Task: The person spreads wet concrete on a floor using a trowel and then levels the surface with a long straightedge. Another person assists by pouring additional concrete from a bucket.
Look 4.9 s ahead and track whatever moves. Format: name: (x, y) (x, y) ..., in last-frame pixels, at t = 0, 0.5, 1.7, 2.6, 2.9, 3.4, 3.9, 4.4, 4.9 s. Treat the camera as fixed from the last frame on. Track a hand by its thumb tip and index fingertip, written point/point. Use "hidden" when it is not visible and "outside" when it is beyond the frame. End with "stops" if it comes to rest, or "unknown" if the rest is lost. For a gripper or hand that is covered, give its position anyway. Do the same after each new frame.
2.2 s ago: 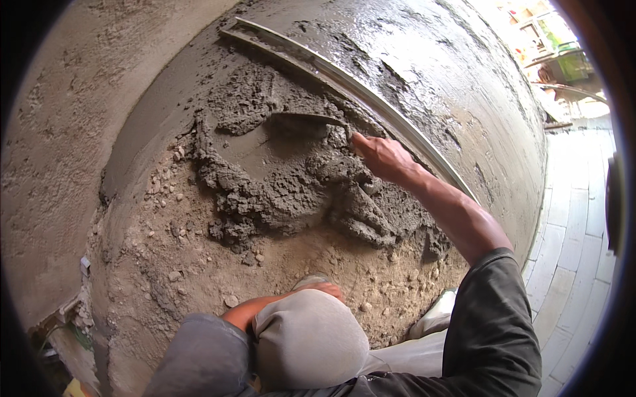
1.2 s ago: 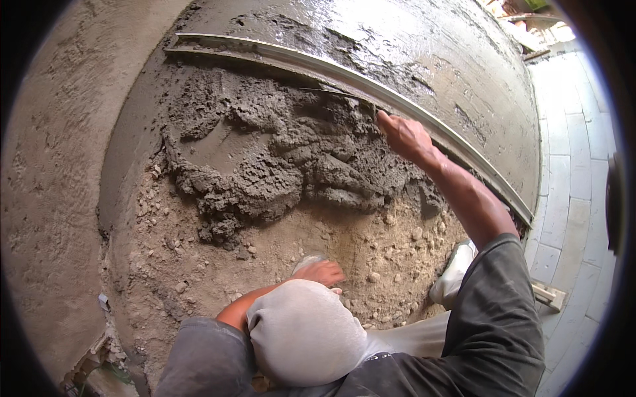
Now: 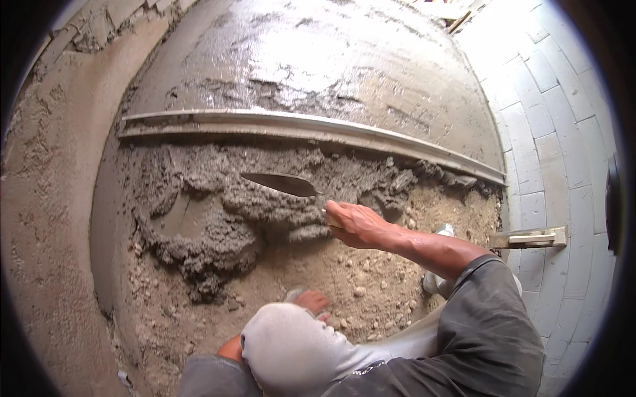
steel trowel with wooden handle: (296, 187) (323, 198) (174, 237) (209, 232) (212, 151) (256, 250) (169, 186) (223, 245) (330, 183)
right hand: (329, 225)/(333, 215) (337, 232)/(346, 230) (201, 239)/(212, 234) (234, 224)/(244, 216) (233, 154)/(249, 157) (276, 240)/(291, 236) (194, 180)/(206, 180) (248, 235)/(261, 234) (340, 206)/(354, 208)

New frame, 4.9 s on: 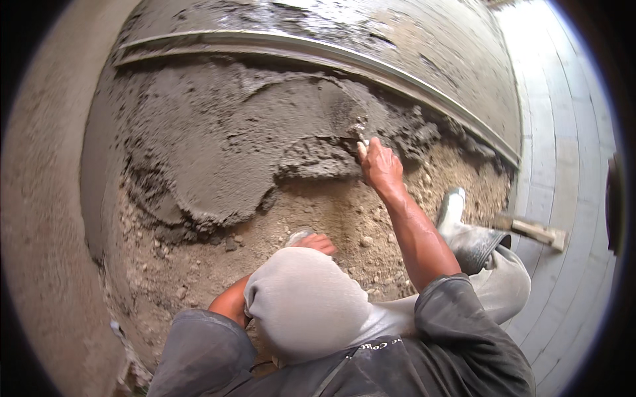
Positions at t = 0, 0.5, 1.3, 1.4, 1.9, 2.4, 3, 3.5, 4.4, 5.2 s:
steel trowel with wooden handle: (351, 119) (348, 150) (385, 153) (400, 151) (194, 106) (185, 92) (333, 116) (413, 142) (190, 99) (154, 148)
right hand: (359, 146)/(373, 150) (359, 173)/(355, 187) (390, 181)/(400, 186) (402, 178)/(406, 184) (194, 141)/(209, 137) (174, 106)/(179, 112) (322, 129)/(322, 135) (411, 147)/(402, 153) (177, 108)/(172, 118) (166, 154)/(180, 158)

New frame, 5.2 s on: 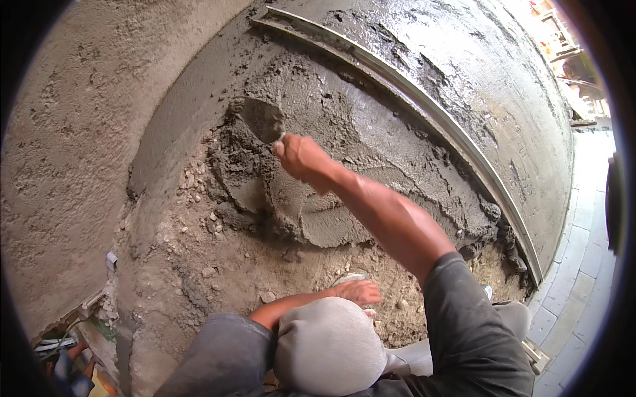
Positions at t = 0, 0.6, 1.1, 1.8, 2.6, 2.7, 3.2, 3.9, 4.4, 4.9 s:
steel trowel with wooden handle: (269, 126) (407, 139) (493, 250) (503, 257) (516, 286) (518, 293) (508, 280) (523, 281) (525, 278) (514, 293)
left hand: (369, 313)/(375, 301) (366, 311)/(373, 299) (359, 313)/(369, 303) (357, 309)/(366, 300) (356, 265)/(372, 260) (365, 249)/(383, 243) unknown
right hand: (280, 140)/(288, 151) (405, 150)/(400, 168) (483, 258)/(475, 265) (490, 258)/(481, 262) (508, 284)/(501, 289) (510, 287)/(504, 288) (498, 275)/(488, 275) (516, 283)/(508, 286) (519, 280)/(510, 283) (502, 294)/(499, 296)

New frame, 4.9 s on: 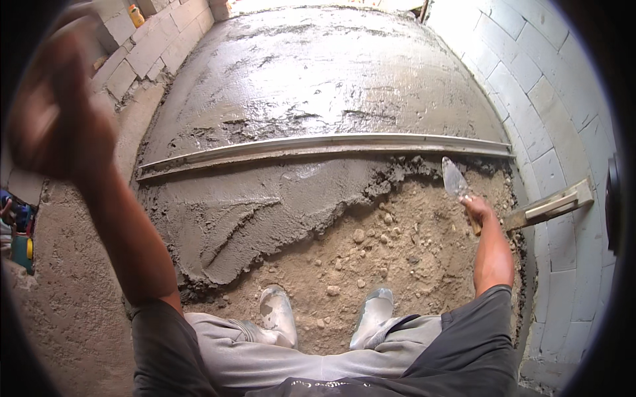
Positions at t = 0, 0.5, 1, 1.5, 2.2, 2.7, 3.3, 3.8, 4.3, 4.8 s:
steel trowel with wooden handle: (457, 186) (483, 240) (468, 255) (502, 247) (473, 243) stops
long aluminium straightedge: (326, 146) (326, 146) (326, 146) (326, 146) (387, 138) (372, 128) (343, 83) (349, 73) (356, 81) (351, 95)
right hand: (460, 200)/(463, 203) (480, 248)/(483, 253) (467, 268)/(478, 268) (505, 265)/(515, 266) (449, 161)/(451, 152) (464, 156)/(464, 154) (445, 110)/(446, 108) (431, 91)/(429, 88) (417, 92)/(420, 92) (423, 108)/(427, 107)

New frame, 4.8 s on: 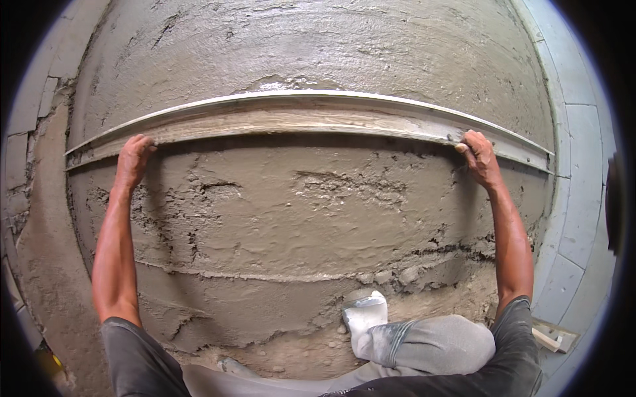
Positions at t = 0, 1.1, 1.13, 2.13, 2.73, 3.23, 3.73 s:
long aluminium straightedge: (310, 112) (275, 183) (275, 186) (288, 243) (293, 249) (309, 224) (309, 224)
left hand: (153, 149)/(151, 144) (164, 206)/(159, 201) (162, 209)/(158, 204) (168, 262)/(165, 256) (170, 266)/(167, 261) (175, 259)/(173, 252) (226, 306)/(229, 292)
right hand: (458, 146)/(468, 145) (460, 206)/(470, 205) (458, 207)/(468, 207) (442, 249)/(454, 246) (441, 261)/(451, 258) (444, 278)/(455, 269) (398, 366)/(408, 362)

